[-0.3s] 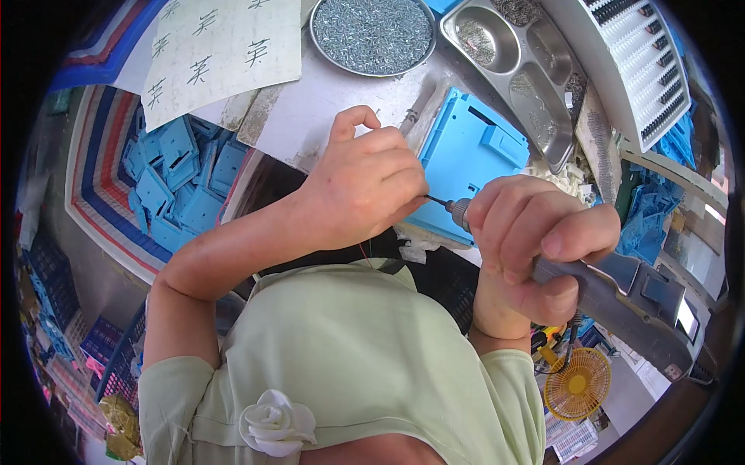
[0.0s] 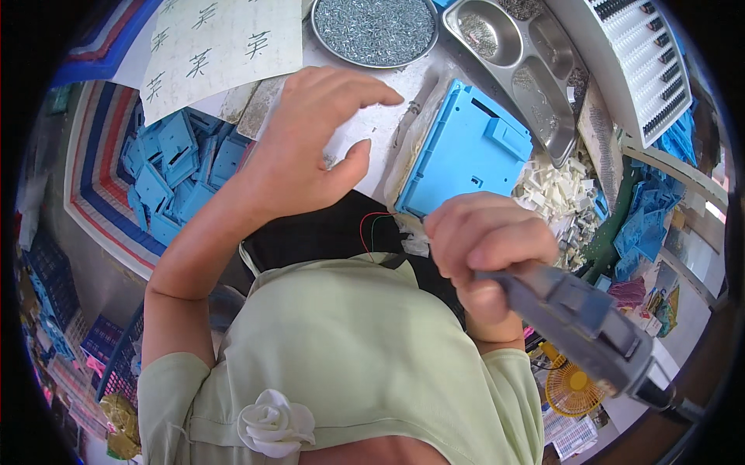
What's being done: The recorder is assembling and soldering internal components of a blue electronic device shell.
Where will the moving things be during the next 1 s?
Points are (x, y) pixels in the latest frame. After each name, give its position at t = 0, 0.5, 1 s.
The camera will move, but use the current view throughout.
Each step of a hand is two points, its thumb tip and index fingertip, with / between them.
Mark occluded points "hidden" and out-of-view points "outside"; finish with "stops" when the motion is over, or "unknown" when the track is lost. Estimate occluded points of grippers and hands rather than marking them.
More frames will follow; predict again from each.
gray electric screwdriver: (565, 316) (625, 321) (629, 252)
left hand: (354, 141)/(395, 105) (465, 199)/(493, 191) (453, 196)/(481, 187)
right hand: (448, 293)/(477, 262) (605, 312)/(612, 267) (602, 226)/(599, 209)

